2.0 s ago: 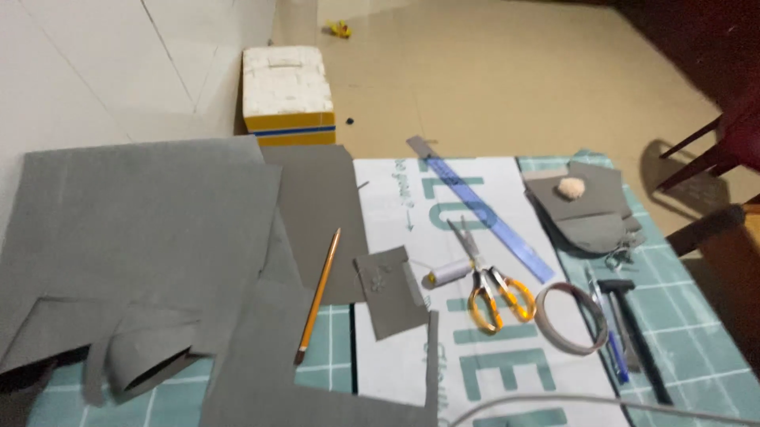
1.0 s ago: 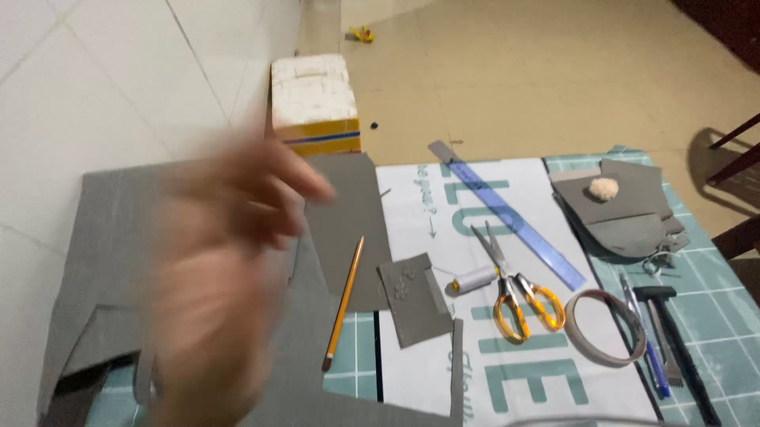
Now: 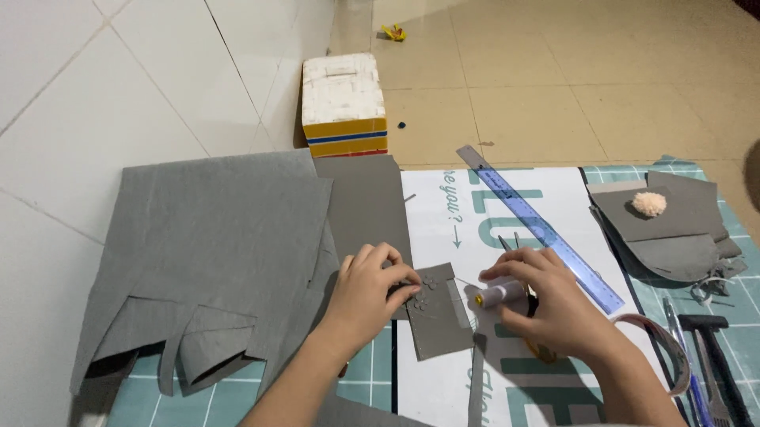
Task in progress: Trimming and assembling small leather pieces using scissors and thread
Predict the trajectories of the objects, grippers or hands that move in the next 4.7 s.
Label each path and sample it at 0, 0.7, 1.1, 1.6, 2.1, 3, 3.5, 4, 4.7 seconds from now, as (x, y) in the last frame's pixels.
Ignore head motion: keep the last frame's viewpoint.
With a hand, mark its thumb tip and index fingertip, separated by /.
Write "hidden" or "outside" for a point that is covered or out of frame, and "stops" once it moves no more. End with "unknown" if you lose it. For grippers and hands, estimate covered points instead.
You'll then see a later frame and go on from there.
sewing needle: (467, 282) (467, 282) (467, 282) (467, 282) (467, 282) (467, 282) hidden hidden (486, 263)
left hand: (416, 288)/(418, 280) (444, 294)/(441, 301) (438, 313)/(437, 319) (424, 297)/(425, 300) (434, 309)/(428, 310) (461, 284)/(463, 275) (466, 274)/(466, 272) (461, 277)/(461, 282) (478, 279)/(470, 276)
right hand: (494, 314)/(480, 283) (469, 302)/(459, 254) (459, 284)/(474, 307) (475, 276)/(464, 272) (446, 312)/(433, 309) (519, 251)/(520, 243) (508, 256)/(507, 247) stops

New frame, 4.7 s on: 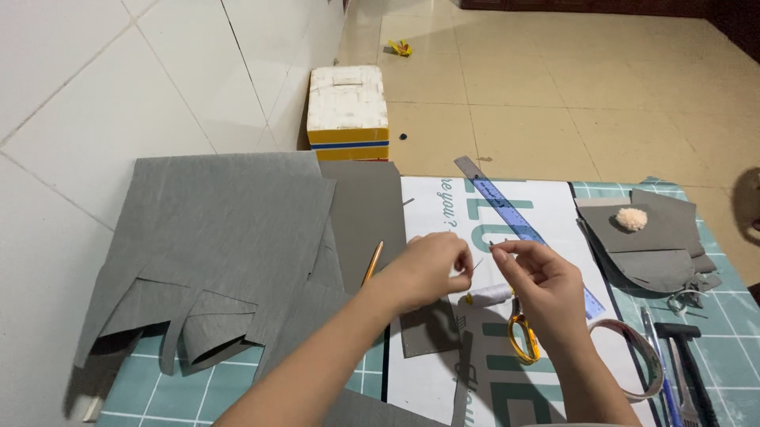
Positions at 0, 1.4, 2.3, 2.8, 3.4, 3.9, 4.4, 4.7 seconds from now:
sewing needle: (477, 264) (445, 267) (441, 265) (452, 274) (458, 281) (460, 284) stops
left hand: (469, 279)/(462, 277) (444, 281)/(449, 282) (441, 278)/(445, 280) (451, 289)/(455, 289) (454, 293)/(460, 293) stops
right hand: (493, 257)/(494, 250) (457, 287)/(452, 280) (455, 284)/(457, 281) (461, 278)/(460, 280) (465, 286)/(465, 288) (466, 289)/(468, 292) stops

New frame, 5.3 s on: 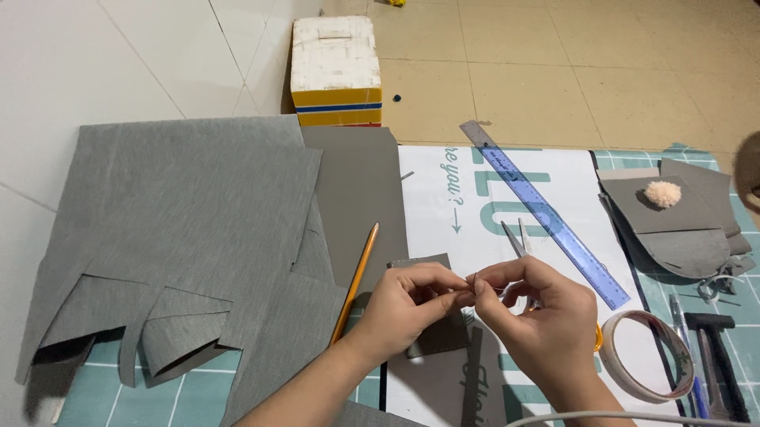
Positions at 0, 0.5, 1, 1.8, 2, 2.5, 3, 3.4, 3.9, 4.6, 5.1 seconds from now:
white thread spool with yellow ends: (493, 300) (493, 300) (493, 300) (493, 300) (493, 300) (483, 284) (478, 281) (496, 260) (608, 239) (489, 298) (580, 258)
length of white thread: hidden hidden hidden hidden hidden hidden hidden hidden (400, 224) (403, 246) (405, 262)
left hand: (469, 297)/(473, 294) (467, 295)/(473, 292) (454, 273)/(462, 263) (332, 199)/(342, 201) (323, 194)/(332, 198) (450, 289)/(461, 246) (442, 269)/(447, 269) (434, 260)/(435, 268) (384, 226)/(390, 234) (456, 281)/(477, 281) (399, 230)/(407, 239)
right hand: (480, 284)/(483, 286) (478, 281)/(479, 283) (464, 278)/(460, 288) (429, 316)/(428, 316) (449, 309)/(444, 268) (483, 291)/(475, 268) (484, 279)/(475, 260) (521, 249)/(502, 247) (632, 219)/(598, 225) (517, 259)/(490, 256) (606, 223)/(568, 230)

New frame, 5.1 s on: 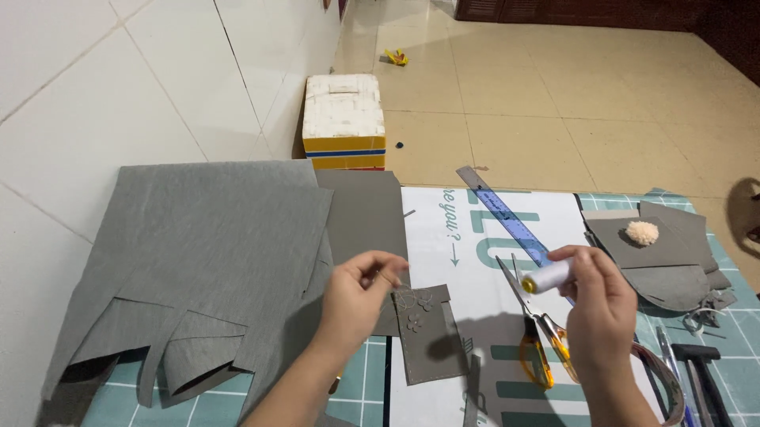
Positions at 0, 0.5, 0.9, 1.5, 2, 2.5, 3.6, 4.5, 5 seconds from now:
white thread spool with yellow ends: (547, 278) (523, 291) (479, 298) (488, 289) (617, 373) stops
orange-handled scissors: (534, 317) (534, 317) (534, 317) (534, 317) (538, 325) (587, 334) (568, 408) (584, 303) outside
left hand: (401, 261)/(408, 269) (386, 255)/(393, 237) (447, 304)/(453, 320) (446, 307)/(443, 322) (444, 307)/(440, 320) (437, 296)/(442, 307) (415, 275)/(426, 281) (451, 313)/(458, 320) (409, 275)/(422, 287)
right hand: (582, 256)/(551, 262) (549, 268)/(523, 278) (505, 286)/(479, 286) (493, 277)/(499, 284) (536, 358)/(570, 360) (585, 365)/(596, 355) (599, 421)/outside (504, 305)/(510, 303) (681, 293)/(695, 301)

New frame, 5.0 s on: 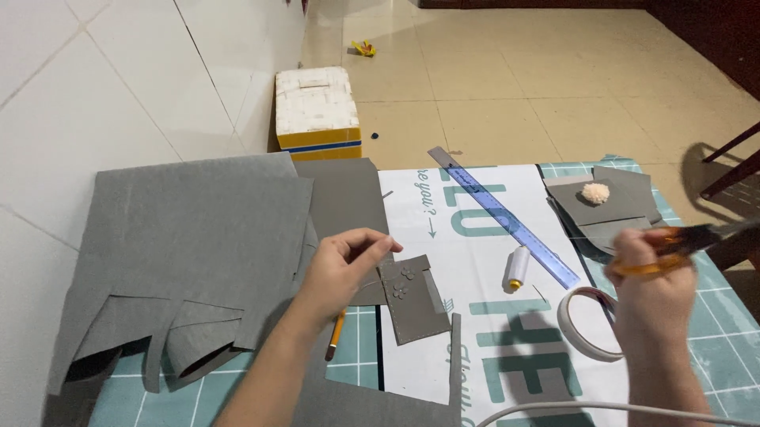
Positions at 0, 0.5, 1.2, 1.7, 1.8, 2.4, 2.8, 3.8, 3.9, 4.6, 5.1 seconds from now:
white thread spool with yellow ends: (518, 268) (518, 268) (518, 268) (518, 268) (518, 268) (518, 268) (518, 268) (518, 268) (518, 268) (518, 268) (541, 256)
orange-handled scissors: (701, 237) (727, 245) (652, 225) (483, 249) (509, 242) (545, 339) (531, 301) (542, 302) (543, 302) (517, 330) (509, 324)
length of white thread: hidden hidden (337, 262) (354, 252) (358, 250) (384, 233) (382, 232) (363, 242) (357, 250) (369, 266) (369, 266)
left hand: (388, 241)/(402, 252) (367, 229)/(380, 241) (326, 229)/(323, 231) (444, 292)/(446, 315) (434, 282)/(433, 305) (365, 226)/(372, 254) (357, 223)/(366, 250) (347, 219)/(353, 249) (345, 218)/(352, 248) (356, 228)/(364, 254) (361, 233)/(367, 256)
right hand: (622, 236)/(633, 241) (662, 234)/(677, 250) (585, 267)/(586, 257) (458, 286)/(468, 279) (476, 281)/(486, 264) (561, 356)/(576, 391) (530, 296)/(536, 359) (552, 295)/(547, 337) (551, 296)/(548, 339) (528, 371)/(570, 375) (536, 270)/(551, 265)

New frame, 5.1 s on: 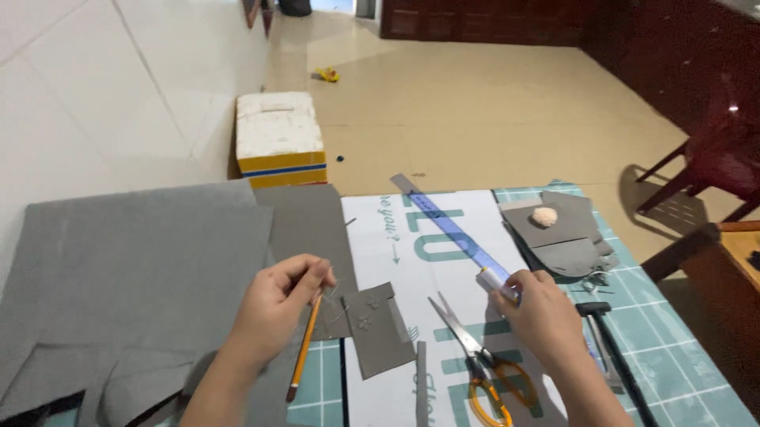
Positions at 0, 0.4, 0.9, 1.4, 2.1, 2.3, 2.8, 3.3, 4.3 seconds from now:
white thread spool with yellow ends: (498, 285) (536, 279) (529, 283) stops
length of white thread: (332, 299) (332, 308) hidden hidden hidden hidden (368, 305) stops
left hand: (323, 265)/(331, 289) (335, 268)/(346, 289) (377, 293)/(383, 311) (383, 306)/(383, 326) (348, 297)/(344, 320) (347, 294)/(345, 318) (357, 299)/(355, 321) (335, 268)/(331, 225) (333, 272)/(368, 247)
right hand: (497, 293)/(510, 287) (531, 277)/(552, 269) (389, 270)/(371, 289) (465, 231)/(455, 233) (570, 215)/(568, 218) (565, 217)/(561, 217) (507, 281)/(517, 290) (490, 270)/(489, 278) (390, 296)/(387, 306)

